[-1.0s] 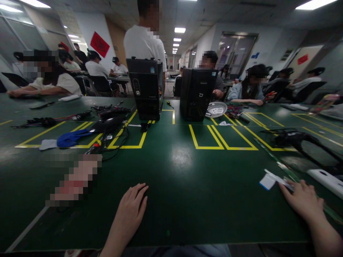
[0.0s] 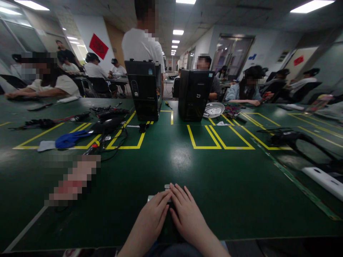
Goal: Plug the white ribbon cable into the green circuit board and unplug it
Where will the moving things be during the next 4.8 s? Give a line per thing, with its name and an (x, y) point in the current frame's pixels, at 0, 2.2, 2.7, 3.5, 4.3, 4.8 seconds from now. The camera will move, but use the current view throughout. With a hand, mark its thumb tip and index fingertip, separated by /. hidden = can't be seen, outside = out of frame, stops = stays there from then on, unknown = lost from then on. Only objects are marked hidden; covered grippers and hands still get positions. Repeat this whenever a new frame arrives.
long green circuit board: (288, 175) (250, 170) (240, 171) (165, 169) (159, 168) (156, 171)
left hand: (166, 205)/(174, 193) (163, 203)/(171, 197) (163, 205)/(171, 202) (163, 204)/(170, 202) (165, 200)/(172, 196) (172, 198)/(176, 187)
right hand: (173, 210)/(166, 190) (288, 201)/(282, 193) (272, 181)/(270, 176) (187, 176)/(195, 164) (190, 180)/(184, 171) (185, 187)/(180, 173)

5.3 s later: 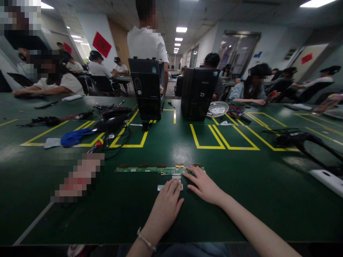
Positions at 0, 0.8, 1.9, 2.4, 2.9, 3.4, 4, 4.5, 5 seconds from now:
left hand: (181, 197)/(183, 184) (182, 196)/(182, 183) (185, 195)/(182, 182) (188, 196)/(181, 181) (183, 198)/(181, 181) (186, 196)/(182, 180) (182, 194)/(182, 181) (188, 199)/(181, 180) (152, 192)/(154, 182)

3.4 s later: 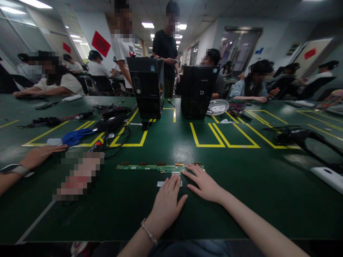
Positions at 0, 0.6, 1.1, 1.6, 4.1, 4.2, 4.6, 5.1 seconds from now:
white ribbon cable: (163, 188) (162, 187) (162, 189) (164, 192) (268, 167) (268, 167) (269, 168) (218, 177)
long green circuit board: (160, 168) (159, 169) (160, 167) (162, 168) (291, 172) stops
left hand: (185, 194)/(182, 179) (181, 192)/(181, 180) (188, 197)/(181, 179) (152, 191)/(153, 181) (144, 194)/(144, 184) stops
right hand: (188, 186)/(182, 172) (188, 185)/(182, 172) (188, 185)/(182, 172) (186, 193)/(177, 178) (283, 178)/(288, 178) unknown

